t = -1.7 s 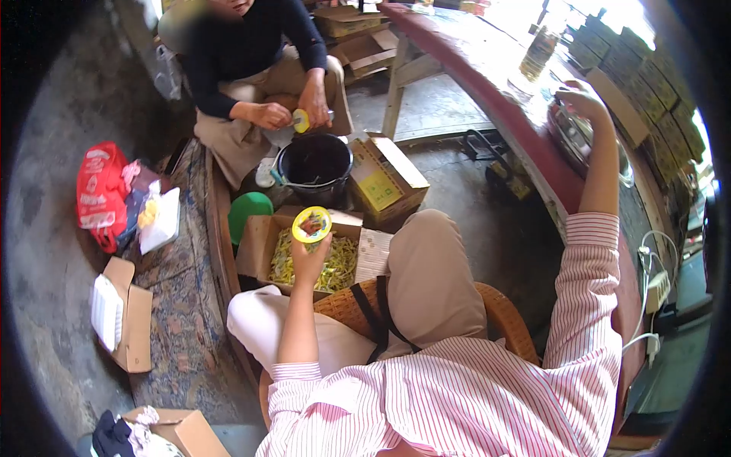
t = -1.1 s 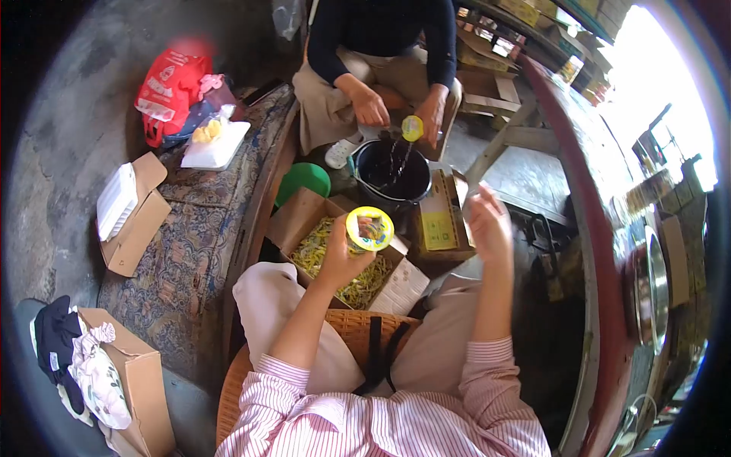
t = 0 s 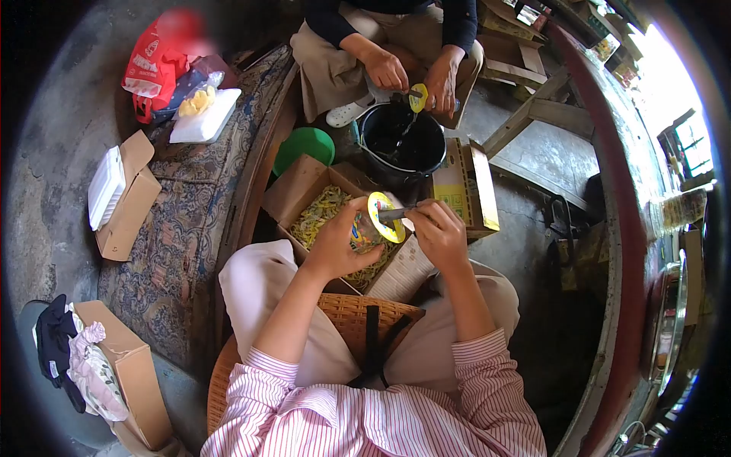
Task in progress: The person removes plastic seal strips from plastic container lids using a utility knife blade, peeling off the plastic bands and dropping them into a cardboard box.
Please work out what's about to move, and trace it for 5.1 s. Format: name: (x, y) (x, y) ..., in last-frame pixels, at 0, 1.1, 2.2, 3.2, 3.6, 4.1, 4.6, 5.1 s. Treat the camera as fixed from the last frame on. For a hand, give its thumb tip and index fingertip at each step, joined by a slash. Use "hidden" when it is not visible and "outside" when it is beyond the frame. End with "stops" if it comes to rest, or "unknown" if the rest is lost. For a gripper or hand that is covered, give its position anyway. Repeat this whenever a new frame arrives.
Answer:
clear printed plastic cup: (370, 228) (371, 231) (374, 260) (376, 241) (376, 266) (380, 236) (379, 236) (374, 268)
small utility knife: (396, 214) (395, 217) (403, 227) (403, 224) (405, 232) (401, 220) (398, 224) (406, 233)
yellow plastic rim ring: (386, 217) (386, 221) (390, 235) (390, 228) (392, 241) (392, 223) (390, 225) (395, 241)
left hand: (382, 247)/(371, 201) (379, 247)/(371, 203) (384, 280)/(394, 233) (387, 268)/(386, 217) (382, 289)/(400, 254) (384, 258)/(383, 215) (386, 257)/(384, 219) (378, 284)/(401, 261)
right hand: (416, 221)/(414, 214) (413, 226)/(410, 218) (423, 228)/(420, 202) (417, 226)/(414, 200) (410, 233)/(414, 206) (421, 228)/(422, 193) (416, 227)/(418, 194) (403, 236)/(412, 203)

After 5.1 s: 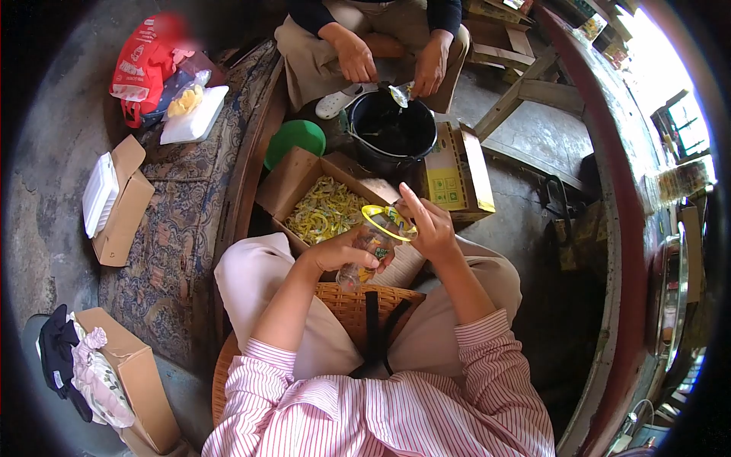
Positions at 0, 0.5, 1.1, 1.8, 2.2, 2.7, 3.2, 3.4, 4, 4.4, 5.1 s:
clear printed plastic cup: (369, 251) (375, 220) (372, 236) (365, 253) (364, 252) (376, 219) (374, 220) (374, 221) (353, 195) (339, 194) (324, 185)
small utility knife: (400, 214) (395, 205) (398, 212) (396, 221) (392, 220) (401, 207) (398, 212) (398, 212) (396, 189) (384, 192) (535, 200)
yellow plastic rim ring: (388, 223) (386, 207) (386, 217) (383, 223) (379, 221) (386, 208) (383, 209) (382, 210) (359, 188) (341, 189) (326, 181)
left hand: (374, 267)/(396, 243) (380, 241)/(376, 196) (378, 256)/(383, 215) (370, 270)/(389, 248) (365, 267)/(390, 250) (384, 241)/(383, 192) (385, 239)/(385, 201) (385, 243)/(386, 204) (370, 217)/(358, 175) (365, 211)/(339, 167) (356, 198)/(326, 162)
right hand: (397, 217)/(403, 184) (412, 199)/(410, 174) (407, 210)/(403, 182) (400, 222)/(397, 193) (401, 229)/(398, 194) (413, 204)/(411, 178) (409, 209)/(406, 183) (408, 211)/(406, 184) (416, 197)/(409, 187) (400, 204)/(386, 190) (407, 214)/(395, 178)

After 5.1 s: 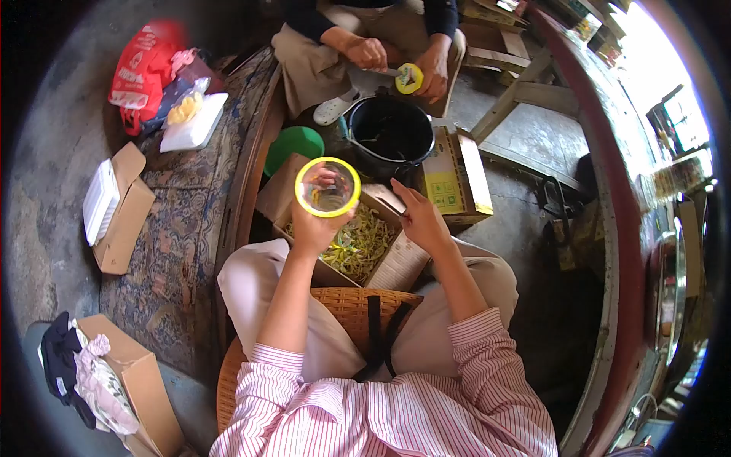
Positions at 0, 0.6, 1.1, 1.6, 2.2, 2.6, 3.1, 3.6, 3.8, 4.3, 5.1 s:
clear printed plastic cup: (326, 192) (351, 208) (349, 211) (354, 212) (358, 200) (404, 153) (414, 141) (439, 136) (511, 115) (603, 128) (697, 166)
small utility knife: (532, 202) (672, 222) (674, 240) (672, 237) hidden hidden hidden hidden hidden hidden hidden
yellow plastic rim ring: (328, 187) (355, 205) (354, 208) (359, 208) (331, 181) hidden hidden hidden hidden hidden hidden
left hand: (357, 204)/(327, 169) (362, 224)/(347, 192) (362, 229)/(348, 195) (368, 229)/(352, 195) (363, 206)/(346, 174) (377, 193)/(343, 168) (377, 219)/(350, 184) (372, 223)/(346, 192) (370, 225)/(345, 194) (355, 238)/(332, 210) (357, 243)/(338, 218)
right hand: (407, 219)/(394, 184) (666, 237)/(683, 215) (679, 242)/(680, 234) (682, 238)/(680, 233) (415, 202)/(414, 194) (416, 164)/(426, 164) (413, 145)/(429, 135) (441, 139)/(459, 137) (517, 116)/(536, 116) unknown

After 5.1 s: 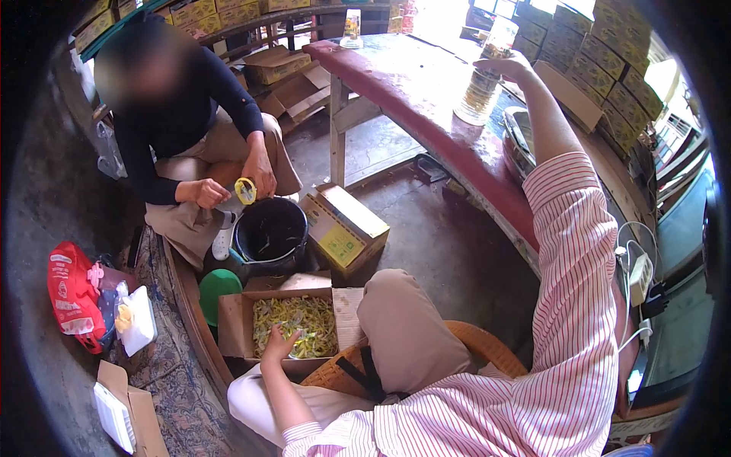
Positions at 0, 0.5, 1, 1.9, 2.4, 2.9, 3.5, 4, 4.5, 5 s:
right hand: (476, 63)/(488, 58) (472, 77)/(486, 66) (482, 61)/(490, 61) (330, 117)/(331, 95) (357, 257)/(362, 262) (359, 239)/(364, 230) (358, 226)/(362, 219) (344, 227)/(348, 208) (345, 228)/(350, 212) (343, 225)/(354, 210)

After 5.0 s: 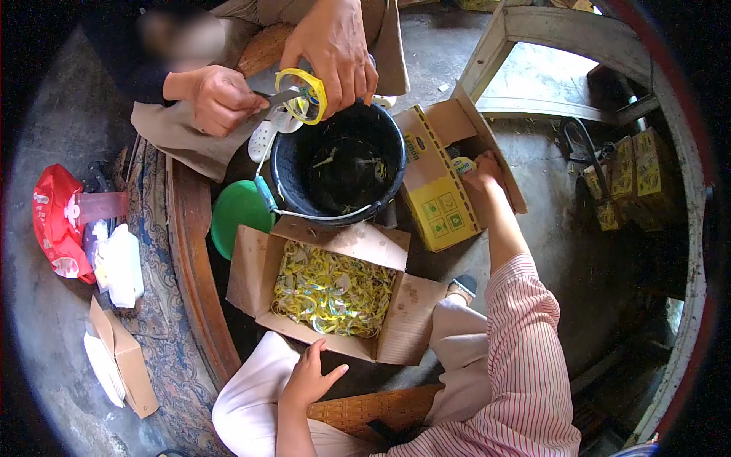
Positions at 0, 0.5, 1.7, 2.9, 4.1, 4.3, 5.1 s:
plastic cup with yellow lemon lid: hidden (470, 142) (315, 426) (281, 441) (280, 375) (275, 381) (274, 383)
left hand: (345, 370)/(319, 340) (346, 370)/(320, 341) (350, 430)/(320, 410) (320, 446)/(266, 429) (313, 385)/(263, 348) (310, 393)/(259, 353) (306, 392)/(259, 359)
right hand: (456, 179)/(478, 160) (476, 140)/(477, 145) unknown

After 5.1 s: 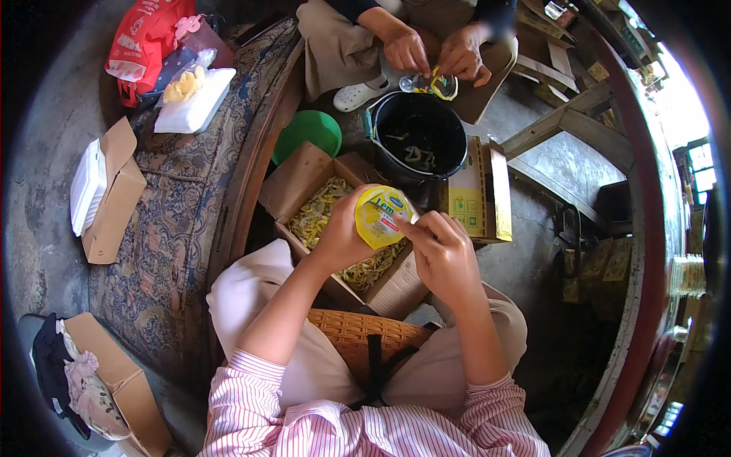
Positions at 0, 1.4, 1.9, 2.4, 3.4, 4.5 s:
small utility knife: (392, 219) (395, 220) (412, 219) (442, 234) (399, 217) (399, 221)
plastic cup with yellow lemon lid: (382, 216) (384, 216) (368, 207) (376, 201) (383, 207) (390, 216)
left hand: (397, 236)/(385, 190) (395, 239)/(382, 190) (389, 230)/(371, 181) (393, 224)/(363, 179) (396, 226)/(368, 189) (401, 233)/(379, 195)
right hand: (416, 245)/(399, 221) (421, 247)/(402, 225) (450, 247)/(431, 225) (441, 232)/(430, 208) (422, 246)/(409, 224) (425, 253)/(412, 228)

